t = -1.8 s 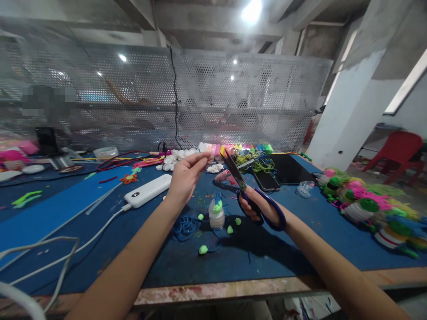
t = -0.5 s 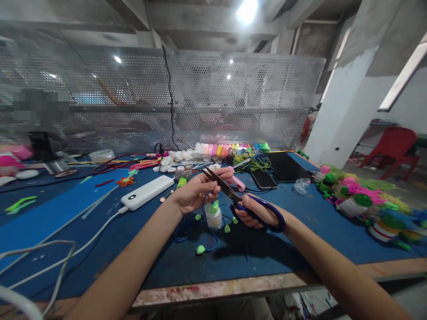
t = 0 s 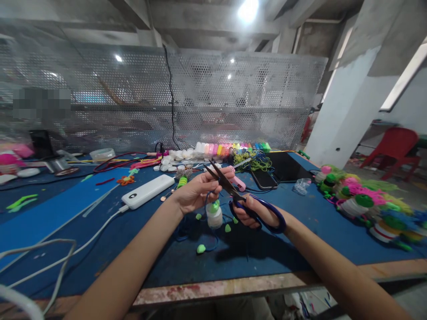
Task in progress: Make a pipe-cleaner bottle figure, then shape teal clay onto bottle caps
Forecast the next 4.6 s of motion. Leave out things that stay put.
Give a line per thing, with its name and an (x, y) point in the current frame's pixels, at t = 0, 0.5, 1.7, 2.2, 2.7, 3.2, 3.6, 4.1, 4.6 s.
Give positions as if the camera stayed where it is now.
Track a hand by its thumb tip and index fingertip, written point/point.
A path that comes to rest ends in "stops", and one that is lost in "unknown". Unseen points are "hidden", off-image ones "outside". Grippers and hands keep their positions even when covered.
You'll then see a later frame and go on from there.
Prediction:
blue-handled scissors: (239, 199) (247, 186) (262, 174) (260, 177) (260, 179) (262, 180) (262, 180) (266, 178) (269, 177)
blue yarn strand: (210, 196) (211, 197) (234, 195) (235, 196) (232, 192) (232, 192) (233, 195) (235, 194) (237, 190)
left hand: (222, 186)/(228, 170) (228, 188)/(231, 167) (240, 201)/(233, 160) (239, 199)/(230, 170) (238, 195)/(221, 175) (238, 196)/(219, 180) (239, 203)/(223, 195) (240, 202)/(222, 192) (241, 205)/(242, 198)
right hand: (243, 196)/(244, 215) (237, 189)/(248, 203) (236, 191)/(251, 186) (236, 190)/(250, 185) (235, 191)/(251, 187) (235, 195)/(251, 189) (238, 199)/(251, 192) (238, 196)/(252, 189) (239, 187)/(256, 185)

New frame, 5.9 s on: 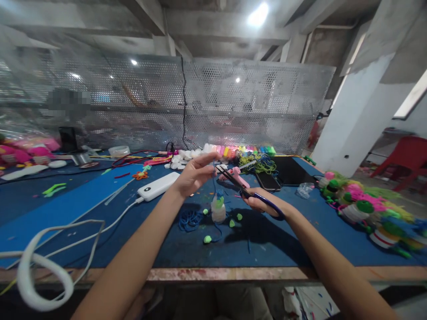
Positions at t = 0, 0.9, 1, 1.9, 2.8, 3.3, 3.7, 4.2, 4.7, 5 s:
blue-handled scissors: (246, 191) (244, 195) (244, 195) (263, 176) (263, 178) (263, 179) (258, 179) (257, 189) (250, 194) (249, 193)
blue yarn strand: (216, 174) (221, 188) (221, 187) (227, 192) (237, 189) (236, 189) (223, 178) (221, 180) (225, 188) (226, 189)
left hand: (216, 169)/(216, 155) (230, 187)/(235, 170) (230, 187)/(235, 170) (232, 189)/(229, 154) (240, 179)/(237, 173) (242, 184)/(244, 181) (226, 170)/(224, 157) (222, 169)/(223, 155) (234, 181)/(235, 167) (237, 184)/(238, 168)
right hand: (247, 200)/(253, 205) (246, 202)/(250, 209) (246, 202)/(250, 209) (264, 172)/(257, 190) (236, 196)/(251, 190) (237, 194)/(251, 190) (266, 180)/(253, 194) (270, 187)/(262, 206) (264, 195)/(256, 213) (261, 192)/(253, 211)

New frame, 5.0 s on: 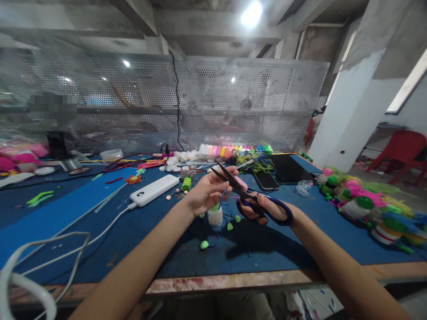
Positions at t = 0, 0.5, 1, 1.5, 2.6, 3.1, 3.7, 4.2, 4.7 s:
blue-handled scissors: (246, 196) (249, 191) (266, 176) (269, 176) (259, 176) (259, 192) (247, 197) (258, 184) (260, 203)
blue yarn strand: (222, 192) (229, 192) (237, 190) (238, 190) (222, 175) (218, 175) (224, 189) hidden hidden
left hand: (233, 186)/(233, 170) (235, 189)/(236, 170) (241, 195)/(244, 173) (242, 195)/(241, 179) (226, 174)/(225, 163) (219, 175)/(218, 157) (233, 188)/(236, 174) (219, 172)/(219, 160) (210, 174)/(210, 173)
right hand: (258, 194)/(251, 214) (252, 191)/(254, 206) (240, 194)/(254, 189) (240, 193)/(254, 187) (259, 180)/(251, 190) (273, 203)/(261, 210) (260, 204)/(256, 212) (252, 197)/(267, 201) (272, 184)/(267, 177)

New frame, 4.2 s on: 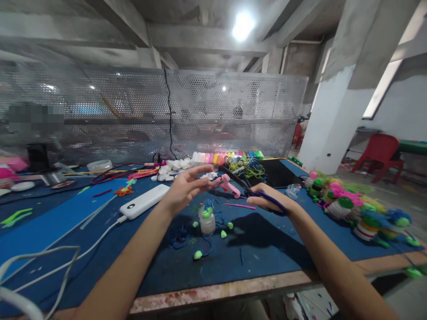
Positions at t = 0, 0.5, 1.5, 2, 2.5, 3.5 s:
blue-handled scissors: (250, 191) (253, 210) stops
tangled green and blue yarn bundle: (251, 171) (251, 171) (247, 158) (237, 146) (202, 137) (188, 163)
left hand: (211, 181)/(212, 169) (203, 183)/(204, 182) (235, 162)/(242, 162) (228, 143)/(230, 141) (206, 134)/(206, 128) (233, 160)/(235, 156)
right hand: (244, 204)/(258, 207) (264, 190)/(259, 183) (254, 187)/(255, 173) (254, 186)/(256, 172) (254, 190)/(254, 175) (248, 168)/(245, 165)

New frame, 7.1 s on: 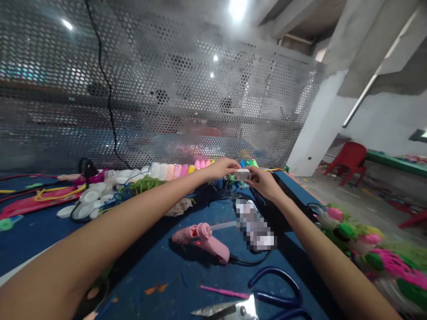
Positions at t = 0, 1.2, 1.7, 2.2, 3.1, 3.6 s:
white earbud case: (242, 174) (243, 177) (245, 178) (246, 174) (251, 172) (249, 170)
right hand: (245, 179)/(242, 170) (248, 179)/(244, 176) (250, 179)/(246, 176) (250, 173)/(248, 173) (252, 172)/(251, 170) (257, 166)/(252, 168)

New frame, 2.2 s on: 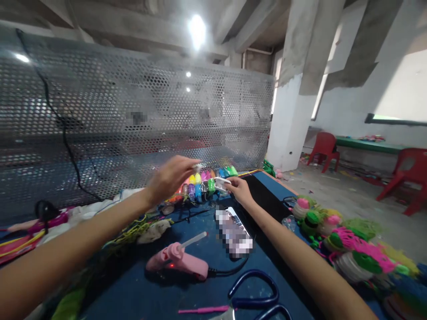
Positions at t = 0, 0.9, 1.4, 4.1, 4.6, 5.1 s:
white earbud case: (222, 184) (227, 182) (225, 180) (227, 210) stops
right hand: (224, 183)/(223, 183) (226, 182)/(226, 180) (228, 176)/(226, 178) (242, 236)/(235, 224) (244, 235)/(239, 222) (259, 242)/(256, 253)

